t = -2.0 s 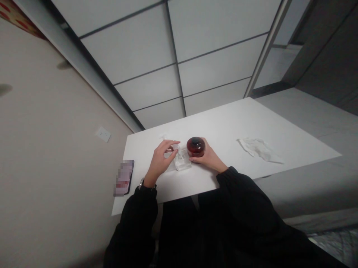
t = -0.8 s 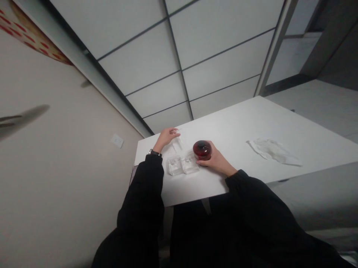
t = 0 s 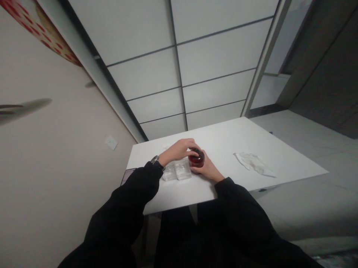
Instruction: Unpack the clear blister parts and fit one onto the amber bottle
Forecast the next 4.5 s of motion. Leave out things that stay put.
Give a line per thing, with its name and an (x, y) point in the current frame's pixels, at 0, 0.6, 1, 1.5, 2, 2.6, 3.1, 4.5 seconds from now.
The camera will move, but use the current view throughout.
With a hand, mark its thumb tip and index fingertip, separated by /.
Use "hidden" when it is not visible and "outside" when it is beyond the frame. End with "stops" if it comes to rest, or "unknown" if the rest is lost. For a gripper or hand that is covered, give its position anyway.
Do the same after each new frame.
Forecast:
amber bottle: (196, 159) (200, 161) (202, 164) (201, 160) (201, 163) (202, 163) hidden (195, 182)
small black bottle cap: (197, 153) (200, 151) (199, 143) (197, 135) (199, 149) (199, 154) stops
clear square bottle: (169, 173) (169, 173) (169, 173) (169, 173) (169, 173) (169, 173) (171, 180) (173, 176)
left hand: (200, 155)/(203, 154) (202, 156)/(203, 152) (207, 156)/(202, 152) (199, 142)/(200, 138) (197, 152)/(202, 152) (175, 163)/(175, 149) (176, 188)/(168, 174) (177, 187)/(174, 163)

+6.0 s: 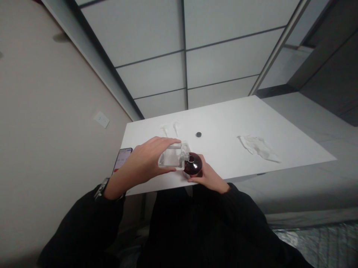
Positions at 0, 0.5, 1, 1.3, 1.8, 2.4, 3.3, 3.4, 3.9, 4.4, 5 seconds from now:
left hand: (175, 167)/(178, 144) (176, 167)/(180, 144) (175, 167)/(180, 144) (175, 166)/(181, 144) (174, 167)/(181, 144) (174, 166)/(182, 143) (172, 163)/(183, 143) (173, 163)/(183, 143) (175, 165)/(182, 146) (174, 164)/(182, 147) (178, 164)/(185, 148)

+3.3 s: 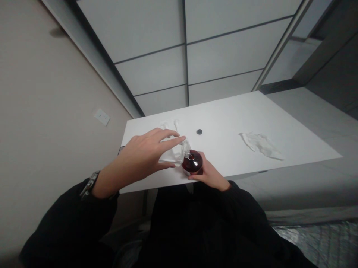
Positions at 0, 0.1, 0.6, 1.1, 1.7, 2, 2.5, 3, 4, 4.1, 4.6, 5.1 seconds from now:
clear square bottle: (173, 153) (173, 153) (174, 152) (174, 153) (176, 153) (177, 153) (178, 153) (178, 153) (182, 153) (182, 153) (185, 153) (187, 154)
left hand: (172, 161)/(183, 140) (172, 160)/(183, 140) (175, 162)/(182, 143) (173, 162)/(181, 145) (178, 162)/(184, 145) (177, 161)/(186, 145) (177, 160)/(186, 144) (180, 161)/(185, 146) (181, 161)/(190, 149) (182, 162)/(190, 150) (187, 164)/(195, 152) (191, 166)/(200, 154)

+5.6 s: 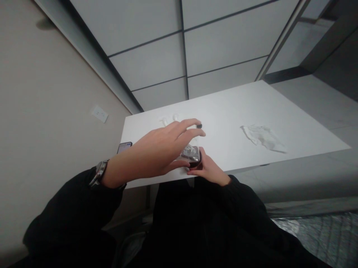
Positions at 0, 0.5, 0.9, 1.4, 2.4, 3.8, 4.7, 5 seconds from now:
clear square bottle: (187, 152) (182, 148) (178, 148) (183, 147) (188, 147) (169, 149) (158, 149) (156, 150)
left hand: (186, 160)/(202, 136) (180, 162)/(191, 124) (178, 161)/(181, 131) (181, 160)/(192, 117) (189, 159)/(204, 119) (177, 164)/(167, 133) (157, 156)/(150, 145) (156, 155)/(143, 141)

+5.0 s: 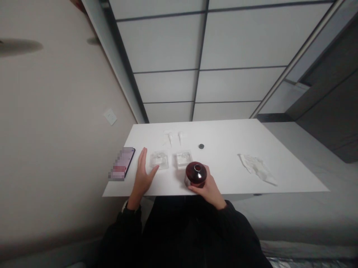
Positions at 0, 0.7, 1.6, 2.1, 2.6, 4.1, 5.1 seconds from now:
amber bottle: (195, 175) (209, 168) (196, 171) stops
left hand: (159, 166)/(150, 150) (191, 167)/(179, 150) (179, 169)/(178, 144) (178, 169)/(180, 146) (180, 168)/(184, 145) (179, 166)/(189, 145) (180, 164)/(191, 147)
right hand: (187, 186)/(195, 165) (198, 172)/(211, 161) (189, 183)/(196, 161) stops

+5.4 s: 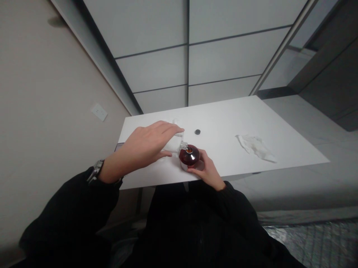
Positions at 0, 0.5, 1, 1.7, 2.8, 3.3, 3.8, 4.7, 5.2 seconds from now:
clear square bottle: (173, 144) (174, 144) (176, 145) (177, 144) (179, 144) (180, 145) (181, 146) (185, 149) (187, 148)
left hand: (171, 153)/(182, 133) (170, 151)/(182, 133) (171, 152)/(183, 134) (172, 150)/(184, 134) (173, 146)/(186, 134) (173, 144)/(187, 134) (174, 143)/(186, 135) (174, 142)/(189, 138) (175, 142)/(189, 139)

